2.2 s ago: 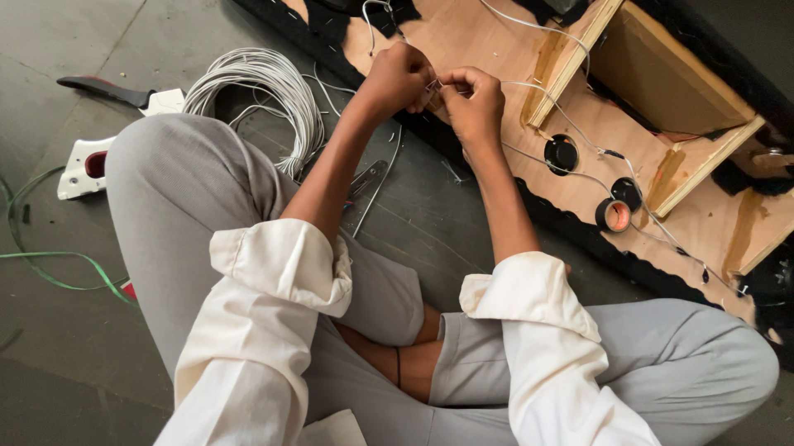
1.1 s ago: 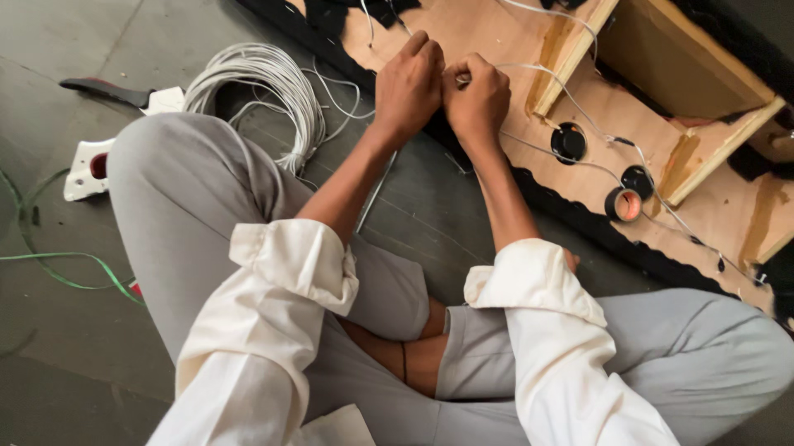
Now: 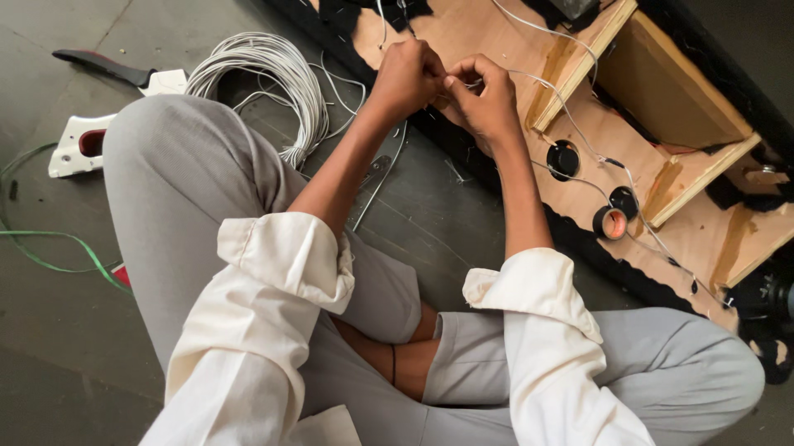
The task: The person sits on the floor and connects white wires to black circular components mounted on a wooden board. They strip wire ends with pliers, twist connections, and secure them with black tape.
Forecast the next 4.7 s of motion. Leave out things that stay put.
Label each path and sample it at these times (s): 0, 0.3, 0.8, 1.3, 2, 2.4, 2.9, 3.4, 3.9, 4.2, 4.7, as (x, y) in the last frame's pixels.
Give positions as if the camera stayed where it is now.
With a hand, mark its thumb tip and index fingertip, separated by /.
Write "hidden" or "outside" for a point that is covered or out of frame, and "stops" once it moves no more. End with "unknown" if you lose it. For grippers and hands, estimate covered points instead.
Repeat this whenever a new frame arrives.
thin white connecting wires: (528, 76) (527, 72) (537, 81) (537, 79) (535, 80) (538, 86) stops
left hand: (444, 79)/(441, 73) (444, 79)/(438, 72) (437, 81)/(438, 75) (438, 81)/(439, 76) (440, 82)/(436, 74) (440, 83)/(440, 79) (452, 82)/(447, 76) (453, 78)/(451, 60) (443, 67)/(448, 69) (449, 78)/(449, 72) (457, 83)/(451, 77)
right hand: (447, 82)/(451, 76) (449, 80)/(449, 70) (460, 75)/(459, 77) (455, 76)/(457, 78) (453, 89)/(449, 82) (453, 86)/(455, 80) (462, 78)/(474, 59) (465, 79)/(480, 56) (463, 76)/(483, 51) (462, 77)/(482, 53) (470, 77)/(485, 63)

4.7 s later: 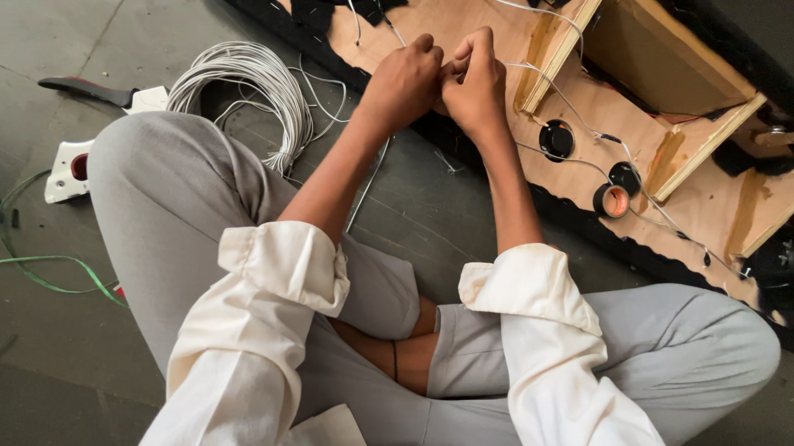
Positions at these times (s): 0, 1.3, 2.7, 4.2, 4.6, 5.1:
left hand: (438, 74)/(431, 68) (429, 66)/(418, 60) (420, 69)/(414, 63) (426, 74)/(419, 68) (422, 72)/(416, 71) (420, 71)/(415, 69)
right hand: (450, 67)/(463, 51) (440, 67)/(440, 65) (428, 69)/(432, 59) (434, 66)/(437, 68) (434, 71)/(433, 67) (433, 68)/(440, 64)

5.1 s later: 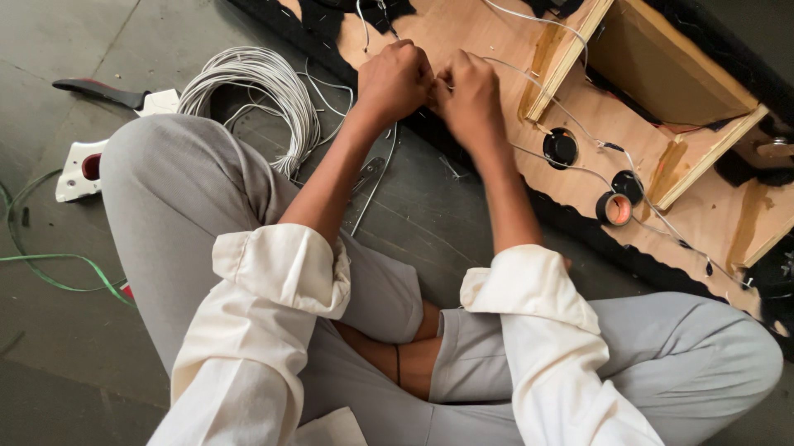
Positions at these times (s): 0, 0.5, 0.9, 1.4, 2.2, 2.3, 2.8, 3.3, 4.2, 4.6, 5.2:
thin white connecting wires: (524, 74) (527, 79) (529, 77) (526, 68) (528, 72) (529, 68) (527, 74) (514, 86) (525, 76) (524, 75) (513, 94)
right hand: (439, 76)/(446, 72) (449, 72)/(469, 45) (447, 76)/(476, 38) (443, 73)/(458, 29) (448, 76)/(459, 29) (450, 75)/(461, 27) (439, 73)/(452, 59) (438, 77)/(441, 59) (445, 77)/(475, 42) (443, 75)/(475, 39) (439, 79)/(441, 64)

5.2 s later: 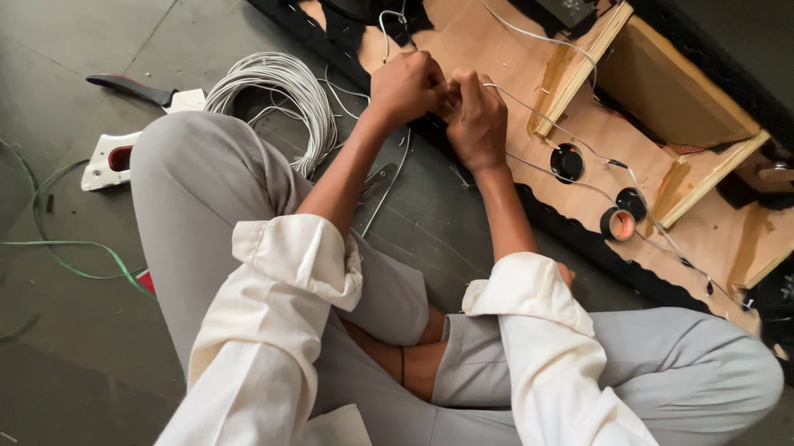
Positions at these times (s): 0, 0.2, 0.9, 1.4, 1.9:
thin white connecting wires: (526, 105) (538, 88) (530, 97) (529, 84) (540, 83)
right hand: (454, 89)/(457, 74) (459, 86)/(476, 64) (453, 92)/(459, 67) (454, 92)/(463, 63) (455, 84)/(475, 63)

